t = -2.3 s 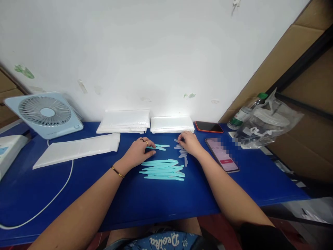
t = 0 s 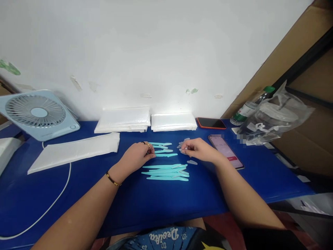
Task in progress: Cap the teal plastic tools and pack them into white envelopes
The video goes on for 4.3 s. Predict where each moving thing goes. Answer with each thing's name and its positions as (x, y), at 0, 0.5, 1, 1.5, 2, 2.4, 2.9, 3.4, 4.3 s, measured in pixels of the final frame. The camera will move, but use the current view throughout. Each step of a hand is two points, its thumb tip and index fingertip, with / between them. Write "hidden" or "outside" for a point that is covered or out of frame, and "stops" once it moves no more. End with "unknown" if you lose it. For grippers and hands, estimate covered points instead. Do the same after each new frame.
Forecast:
left hand: (155, 155)/(153, 157) (154, 151)/(152, 153) (155, 149)/(154, 159) (159, 152)/(157, 160) (160, 165)/(159, 165) (158, 158)/(155, 162) (159, 156)/(158, 156) (159, 162)/(155, 165) (166, 172)/(164, 169)
right hand: (184, 152)/(183, 153) (183, 148)/(181, 149) (182, 149)/(180, 148) (174, 154)/(171, 153) (194, 163)/(191, 162) (188, 158)/(183, 160) (181, 150)/(178, 152) (188, 156)/(187, 155) (189, 149)/(187, 150)

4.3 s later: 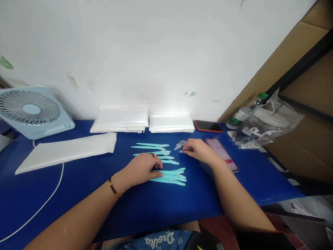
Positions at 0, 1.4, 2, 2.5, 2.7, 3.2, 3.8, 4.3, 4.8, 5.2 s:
left hand: (162, 174)/(160, 171) (162, 172)/(160, 172) (159, 158)/(153, 165) (158, 155)/(153, 161) (158, 155)/(153, 161) (158, 164)/(157, 163) (155, 159)/(153, 164) (156, 158)/(155, 161) (161, 173)/(160, 171) (154, 157)/(152, 162)
right hand: (186, 151)/(184, 152) (184, 153)/(183, 155) (187, 155)/(183, 155) (185, 154)/(182, 156) (183, 155)/(181, 156) (185, 144)/(181, 144) (182, 152)/(180, 152) (174, 157)/(171, 158) (191, 146)/(192, 146) (186, 152)/(184, 152)

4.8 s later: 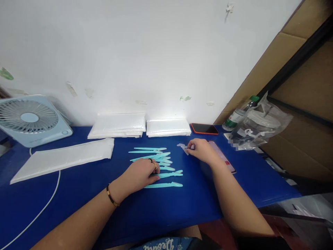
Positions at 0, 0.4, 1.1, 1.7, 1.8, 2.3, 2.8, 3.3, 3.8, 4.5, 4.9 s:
teal plastic tool: (162, 185) (162, 185) (162, 185) (162, 185) (162, 185) (162, 185) (162, 185) (162, 185) (162, 185) (164, 187) (157, 157)
teal plastic tool: hidden (163, 177) (163, 177) (163, 177) (163, 177) (163, 176) (162, 157) (163, 154) (162, 155) hidden hidden
left hand: (158, 178)/(157, 175) (151, 162)/(150, 166) (149, 155)/(149, 160) (150, 155)/(150, 154) (153, 161)/(154, 157) (158, 174)/(155, 177) (157, 160)/(155, 165) (155, 157)/(153, 163) (155, 157)/(153, 163) (162, 188)/(163, 182) (155, 160)/(154, 163)
right hand: (188, 149)/(189, 149) (183, 155)/(181, 156) (180, 154)/(178, 155) (183, 147)/(180, 147) (189, 145)/(186, 144) (185, 153)/(182, 149) (182, 145)/(182, 143) (184, 147)/(184, 145) (181, 152)/(179, 150) (181, 145)/(179, 144) (179, 149)/(176, 148)

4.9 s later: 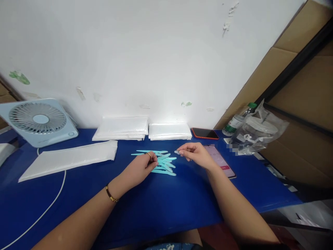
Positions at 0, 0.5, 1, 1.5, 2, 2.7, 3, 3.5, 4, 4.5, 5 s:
white padded envelope: (70, 159) (70, 159) (70, 159) (70, 159) (70, 159) (70, 159) (70, 159) (67, 159) (136, 173) (144, 169) (139, 172)
bunch of teal plastic tools: (161, 163) (161, 163) (159, 165) (163, 161) (157, 165) (158, 170) (168, 181) (169, 164) (186, 164) (176, 167) (173, 168)
left hand: (158, 162)/(157, 165) (157, 161)/(155, 165) (153, 169)/(154, 161) (164, 165)/(161, 162) (161, 165)/(159, 165) (157, 175)/(154, 173) (158, 168)/(157, 170) (88, 156)/(94, 153) (151, 189)/(153, 163) (156, 176)/(160, 162) (161, 167)/(160, 159)
right hand: (181, 152)/(177, 151) (172, 160)/(170, 159) (166, 171)/(159, 159) (170, 165)/(162, 154) (152, 156)/(153, 159) (166, 164)/(164, 164) (158, 190)/(163, 188) (170, 174)/(170, 173) (189, 172)/(192, 171) (184, 160)/(179, 156) (179, 169)/(163, 143)

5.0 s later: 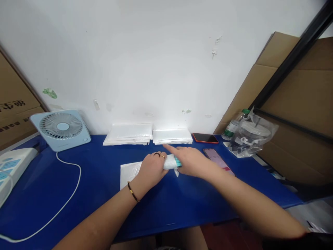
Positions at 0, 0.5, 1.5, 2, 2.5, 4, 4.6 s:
white padded envelope: (147, 170) (141, 174) (167, 167) (170, 189) (170, 189) (130, 130) (131, 130)
white padded envelope: (172, 135) (172, 135) (172, 135) (172, 135) (172, 135) (170, 135) (174, 161)
left hand: (166, 166)/(165, 160) (166, 170)/(166, 161) (163, 136)/(162, 129) (162, 156)/(159, 154) (166, 158)/(163, 150) (131, 143)/(129, 131) (161, 176)/(162, 153)
right hand: (182, 167)/(167, 144) (168, 155)/(163, 141) (177, 140)/(173, 132) (170, 157)/(169, 152) (171, 160)/(169, 157) (183, 136)/(179, 136) (184, 152)/(185, 150)

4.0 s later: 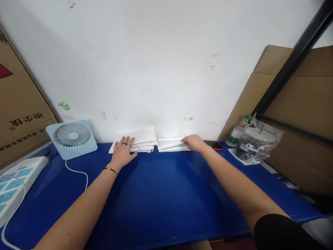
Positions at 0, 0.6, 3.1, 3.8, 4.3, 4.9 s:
white padded envelope: (174, 142) (179, 169) hidden (123, 167) stops
bunch of teal plastic tools: hidden hidden (163, 179) (172, 184) stops
teal plastic tool: hidden hidden hidden (171, 173) (166, 163) (166, 162)
left hand: (137, 151)/(134, 139) (167, 184)/(166, 161) unknown
right hand: (187, 143)/(183, 143) (188, 160)/(190, 157) (173, 192)/(169, 169) (179, 172)/(178, 168) (182, 166)/(182, 164) (181, 170)/(182, 168)

